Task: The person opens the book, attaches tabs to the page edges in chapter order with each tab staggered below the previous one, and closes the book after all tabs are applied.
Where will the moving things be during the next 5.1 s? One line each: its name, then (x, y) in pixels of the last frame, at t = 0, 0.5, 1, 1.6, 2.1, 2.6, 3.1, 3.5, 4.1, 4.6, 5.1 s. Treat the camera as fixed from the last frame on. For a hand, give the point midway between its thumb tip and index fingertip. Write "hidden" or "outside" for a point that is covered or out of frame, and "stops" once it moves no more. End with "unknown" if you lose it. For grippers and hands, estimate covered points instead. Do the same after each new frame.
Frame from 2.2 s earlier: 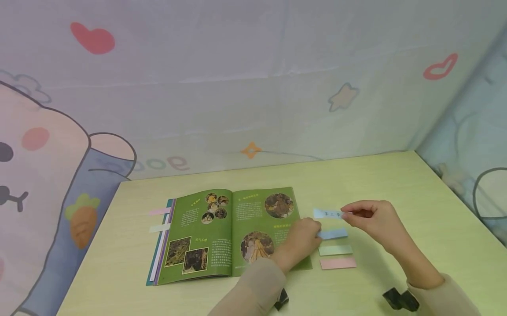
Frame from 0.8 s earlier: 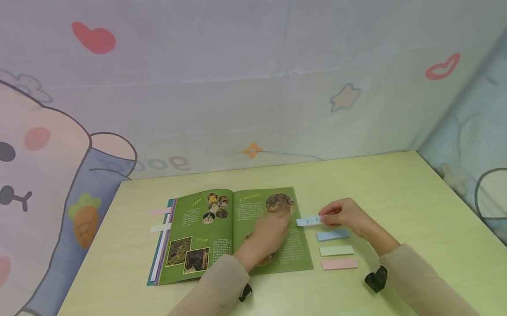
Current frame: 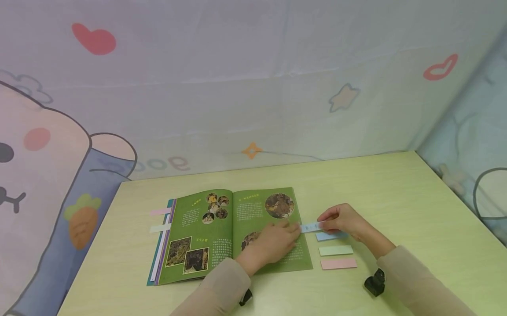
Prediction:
left hand: (295, 231) (295, 234) (295, 234) (299, 234) (298, 233) (295, 234) (295, 236) (298, 236) (298, 236) (259, 214) (194, 216)
right hand: (313, 220) (312, 219) (312, 219) (313, 219) (313, 219) (313, 220) (313, 220) (313, 219) (313, 220) (318, 214) (308, 210)

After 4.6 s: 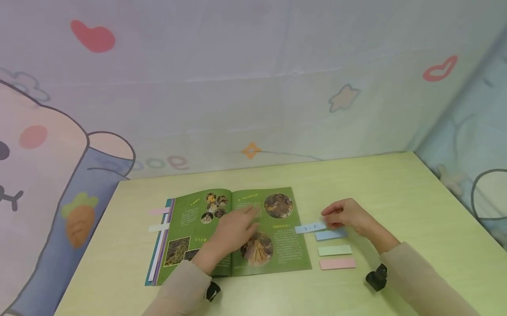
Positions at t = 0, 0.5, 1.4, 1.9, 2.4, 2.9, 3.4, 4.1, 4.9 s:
left hand: (258, 214) (193, 216) (156, 247) (156, 247) (157, 247) (158, 249) (155, 247) (152, 239) (169, 222)
right hand: (316, 214) (307, 210) (262, 222) (239, 234) (230, 238) (231, 239) (231, 237) (221, 236) (217, 229)

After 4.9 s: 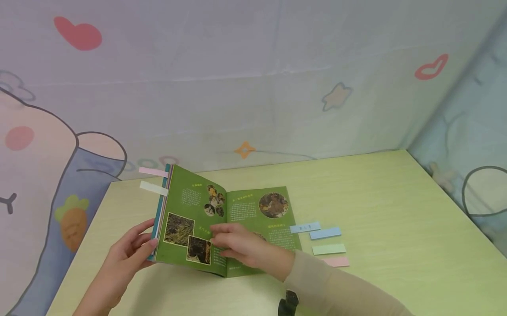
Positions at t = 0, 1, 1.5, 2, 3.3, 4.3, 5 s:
book with purple cover and green pages: (226, 227) (237, 225) (251, 226) (257, 225) (264, 229) stops
left hand: (162, 224) (203, 211) (224, 209) (246, 222) (255, 250) (259, 228) (260, 232)
right hand: (211, 230) (218, 216) (228, 209) (250, 205) (295, 236) (274, 214) unknown

